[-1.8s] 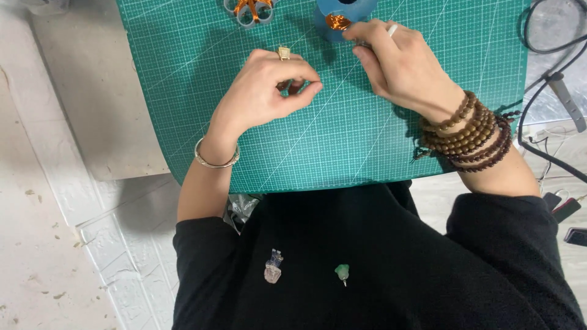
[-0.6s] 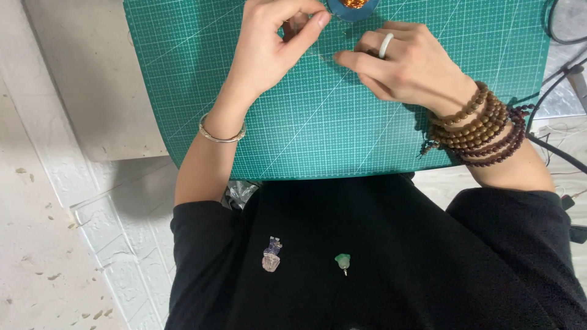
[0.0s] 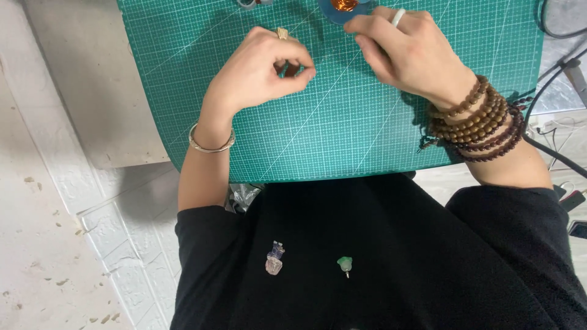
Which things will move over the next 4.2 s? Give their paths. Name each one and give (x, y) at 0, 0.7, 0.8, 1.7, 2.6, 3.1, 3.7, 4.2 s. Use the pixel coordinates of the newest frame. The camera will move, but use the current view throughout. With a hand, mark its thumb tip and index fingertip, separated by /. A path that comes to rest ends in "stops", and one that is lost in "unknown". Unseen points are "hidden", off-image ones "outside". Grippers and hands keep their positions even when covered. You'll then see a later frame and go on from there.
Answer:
small dark-handled metal tool: hidden (352, 62) (351, 66) (374, 65) (364, 64) (366, 62) (363, 66) (371, 63)
thin metal wire: (323, 31) (324, 42) (315, 19) hidden (334, 53) (342, 65) hidden hidden
left hand: (316, 72)/(309, 80) (308, 27)/(310, 38) (306, 13)/(294, 35) (336, 52)/(344, 41) (324, 50)/(321, 56) (337, 67)/(335, 73) (332, 43)/(330, 48) (330, 76)/(325, 82)
right hand: (359, 35)/(350, 30) (343, 61)/(352, 59) (343, 62)/(351, 62) (347, 68)/(338, 60) (348, 71)/(346, 53) (349, 66)/(343, 51) (345, 72)/(332, 58) (347, 67)/(339, 57)

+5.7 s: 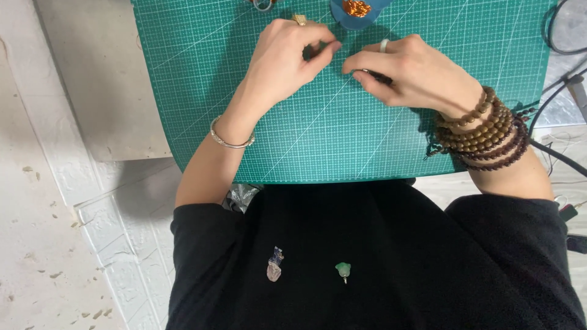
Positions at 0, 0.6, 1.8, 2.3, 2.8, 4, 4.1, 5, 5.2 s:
small dark-handled metal tool: (376, 76) (375, 64) (381, 64) (378, 68) (379, 78) (393, 68) (391, 65) (386, 62) (378, 59)
left hand: (338, 44)/(330, 57) (348, 63)/(343, 72) (355, 82)/(350, 87) (349, 36)/(350, 42) (349, 27)/(348, 35) (350, 57)/(357, 52) (351, 57)/(355, 55) (350, 67)/(346, 71) (348, 69)/(345, 72)
right hand: (356, 76)/(347, 71) (359, 65)/(351, 49) (361, 66)/(356, 61) (355, 74)/(368, 73) (358, 70)/(347, 71) (364, 77)/(349, 69) (362, 77)/(347, 72) (362, 67)/(359, 53) (359, 64)/(358, 49)

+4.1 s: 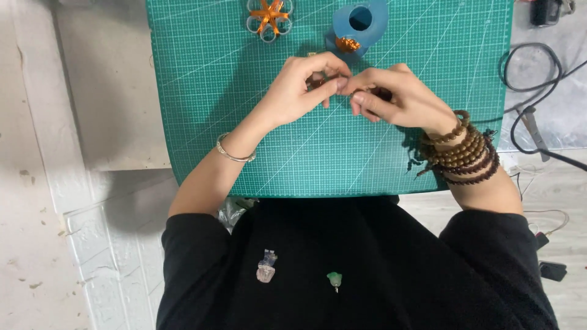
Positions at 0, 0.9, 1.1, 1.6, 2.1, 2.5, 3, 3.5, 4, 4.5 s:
small dark-handled metal tool: (379, 93) (374, 91) (367, 88) (364, 95) (366, 103) (364, 103) (363, 87) (369, 101) (374, 82) (367, 92)
thin metal wire: hidden (349, 87) (347, 85) (346, 87) (343, 85) (341, 84) (341, 78) (342, 73) (344, 74) (347, 75)
left hand: (345, 85)/(348, 83) (344, 94)/(341, 96) (342, 95)/(339, 97) (345, 85)/(340, 84) (346, 80)/(341, 80) (340, 75)/(342, 74) (344, 82)/(344, 81) (340, 65)/(340, 67) (340, 100)/(341, 101) (338, 66)/(340, 67)
right hand: (355, 101)/(341, 97) (354, 94)/(351, 83) (351, 92)/(351, 79) (348, 101)/(358, 79) (346, 101)/(335, 95) (347, 100)/(343, 96) (351, 89)/(350, 74) (350, 97)/(342, 92) (358, 81)/(355, 74) (352, 94)/(362, 80)

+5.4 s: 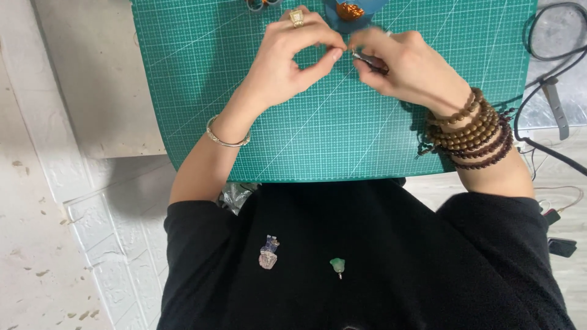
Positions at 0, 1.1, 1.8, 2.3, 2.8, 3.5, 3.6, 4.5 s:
small dark-handled metal tool: (371, 61) (371, 59) (371, 71) (385, 54) (374, 64) hidden hidden hidden
thin metal wire: (349, 50) hidden (347, 37) (343, 32) (339, 26) (330, 20) (327, 19) (309, 17)
left hand: (341, 48)/(342, 54) (352, 62)/(353, 67) (336, 18)/(324, 32) (339, 77)/(332, 89) (328, 19)/(332, 19) (329, 31)/(327, 31) (340, 47)/(340, 44) (277, 4)/outside
right hand: (355, 62)/(351, 43) (356, 60)/(355, 52) (351, 72)/(346, 63) (362, 50)/(361, 41) (354, 68)/(349, 42) outside/(407, 4) (394, 7)/(396, 11) (401, 38)/(398, 54)

